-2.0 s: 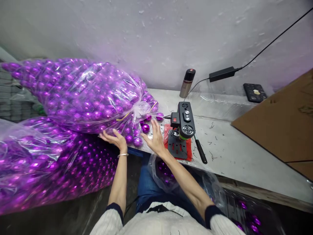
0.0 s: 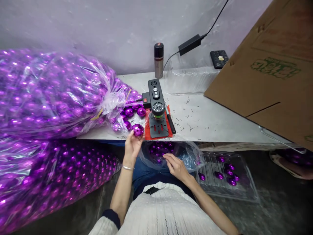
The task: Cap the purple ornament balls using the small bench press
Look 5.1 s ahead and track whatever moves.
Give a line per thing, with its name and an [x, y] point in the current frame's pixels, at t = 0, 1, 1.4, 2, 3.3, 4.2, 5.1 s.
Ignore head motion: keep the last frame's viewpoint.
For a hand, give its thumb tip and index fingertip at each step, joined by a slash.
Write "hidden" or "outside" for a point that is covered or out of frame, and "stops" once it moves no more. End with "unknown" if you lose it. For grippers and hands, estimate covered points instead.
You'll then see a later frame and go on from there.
black press lever handle: [171, 123] [171, 123] [171, 123] [169, 131] stops
shiny purple ornament ball: [138, 131] [158, 124] [159, 125] [160, 125] [162, 148] hidden hidden
shiny purple ornament ball: [141, 112] [141, 112] [141, 112] [141, 112] [141, 112] [142, 124] [156, 125]
left hand: [135, 129]/[137, 126] [162, 129]/[156, 120] [163, 130]/[157, 120] [164, 130]/[157, 120] [166, 155]/[160, 138] [143, 123]/[141, 117] [160, 129]/[154, 120]
right hand: [168, 161]/[161, 156] [169, 158]/[162, 154] [172, 136]/[180, 125] [167, 129]/[164, 133] [169, 125]/[165, 131] stops

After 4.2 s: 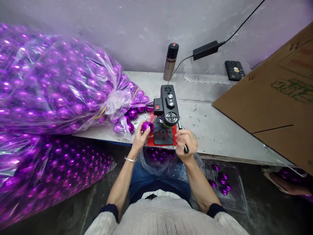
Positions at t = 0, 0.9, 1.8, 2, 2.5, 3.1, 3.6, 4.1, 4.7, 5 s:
shiny purple ornament ball: [147, 128] [161, 130] [164, 131] [164, 131] [164, 131] [165, 162] hidden hidden hidden hidden
shiny purple ornament ball: [133, 114] [133, 114] [133, 114] [133, 114] [133, 114] [133, 114] [133, 114] [132, 122] [143, 133] [149, 140]
left hand: [149, 128]/[146, 121] [165, 135]/[159, 124] [168, 137]/[162, 125] [168, 137]/[162, 125] [168, 137]/[162, 125] [168, 172]/[164, 154] [139, 129]/[139, 123] [137, 124]/[132, 117] [138, 131]/[142, 125] [145, 137]/[151, 137]

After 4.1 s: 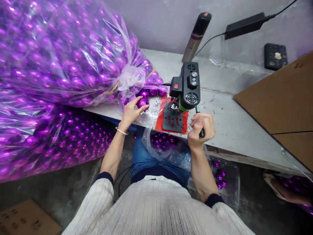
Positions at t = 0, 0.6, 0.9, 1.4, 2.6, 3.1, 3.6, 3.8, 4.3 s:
black press lever handle: [200, 126] [200, 126] [200, 126] [206, 123] [195, 129] [193, 130] [202, 125] [205, 125] [199, 127]
shiny purple ornament ball: [142, 103] [153, 116] [158, 123] [166, 116] [175, 117] [174, 118] [174, 117] [172, 128] hidden
left hand: [148, 106]/[143, 98] [148, 112]/[152, 107] [154, 120]/[160, 121] [168, 117]/[164, 110] [178, 124]/[174, 111] [177, 124]/[174, 112] [176, 123]/[173, 111] [171, 134]/[172, 123] [148, 102]/[145, 93]
right hand: [199, 119]/[191, 127] [199, 120]/[191, 127] [199, 119]/[191, 126] [202, 114]/[193, 123] [192, 125]/[186, 128] [190, 128]/[184, 129] [198, 118]/[190, 124] [202, 115]/[192, 122] [196, 120]/[190, 127]

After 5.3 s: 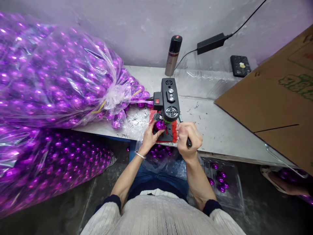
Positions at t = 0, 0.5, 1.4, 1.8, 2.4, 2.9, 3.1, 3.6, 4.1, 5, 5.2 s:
black press lever handle: [186, 136] [186, 138] [180, 141] [176, 141] [184, 140] [182, 140] [182, 140] [188, 135] [187, 136] [180, 141] [180, 141]
shiny purple ornament ball: [160, 125] [163, 126] [164, 127] [164, 128] [163, 154] hidden hidden hidden hidden hidden hidden
shiny purple ornament ball: hidden hidden hidden hidden [139, 104] [141, 104] [138, 110] [156, 126] [164, 128] stops
left hand: [164, 130]/[158, 121] [166, 132]/[161, 121] [167, 133]/[162, 122] [167, 133]/[162, 123] [165, 157]/[161, 140] [146, 106]/[142, 99] [145, 110]/[140, 106] [161, 127]/[156, 121] [168, 133]/[163, 121] stops
right hand: [181, 129]/[175, 135] [180, 130]/[175, 137] [176, 139]/[172, 140] [175, 140]/[171, 141] [179, 135]/[175, 140] [179, 135]/[175, 141] [179, 135]/[174, 140] [183, 125]/[178, 134] [183, 128]/[176, 136] [177, 139]/[172, 140] [177, 140]/[172, 140]

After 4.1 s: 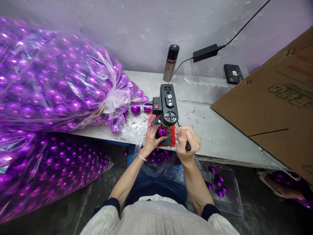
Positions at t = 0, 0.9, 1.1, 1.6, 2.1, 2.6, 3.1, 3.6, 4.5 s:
black press lever handle: [185, 140] [179, 145] [178, 145] [180, 144] [181, 143] [181, 143] [184, 142] [184, 142] [178, 145]
shiny purple ornament ball: [163, 132] [163, 131] [163, 131] [162, 132] [161, 150] hidden hidden hidden hidden
shiny purple ornament ball: [136, 110] [136, 110] [136, 110] [136, 110] [136, 110] [139, 113] [154, 128] [162, 131] [163, 132]
left hand: [167, 137]/[162, 125] [167, 138]/[162, 126] [168, 138]/[162, 126] [167, 137]/[162, 125] [156, 140]/[147, 123] [143, 114]/[140, 109] [159, 131]/[154, 123] [167, 137]/[161, 125] [167, 138]/[162, 127]
right hand: [181, 133]/[175, 140] [176, 143]/[171, 144] [176, 144]/[171, 145] [177, 140]/[172, 143] [178, 137]/[173, 143] [177, 137]/[173, 143] [179, 134]/[174, 141] [178, 135]/[174, 142] [176, 144]/[171, 145]

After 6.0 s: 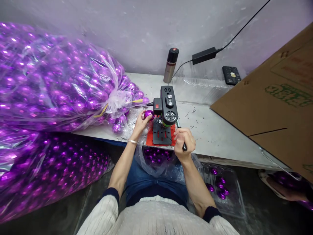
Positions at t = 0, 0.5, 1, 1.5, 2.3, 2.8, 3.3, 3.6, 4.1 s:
black press lever handle: [182, 140] [185, 138] [185, 140] [179, 143] [175, 143] [185, 139] [182, 139] [181, 141] [181, 142]
shiny purple ornament ball: [148, 114] [159, 127] [163, 131] [164, 132] [163, 132] [158, 135] hidden hidden hidden
left hand: [152, 115]/[148, 111] [163, 131]/[157, 123] [167, 137]/[161, 126] [168, 138]/[162, 126] [167, 137]/[162, 126] [163, 141]/[157, 130] [144, 116]/[144, 111] unknown
right hand: [179, 135]/[174, 141] [181, 131]/[176, 138] [180, 133]/[174, 138] [176, 140]/[172, 143] [174, 143]/[170, 144] [181, 131]/[175, 137] [178, 134]/[174, 141] stops

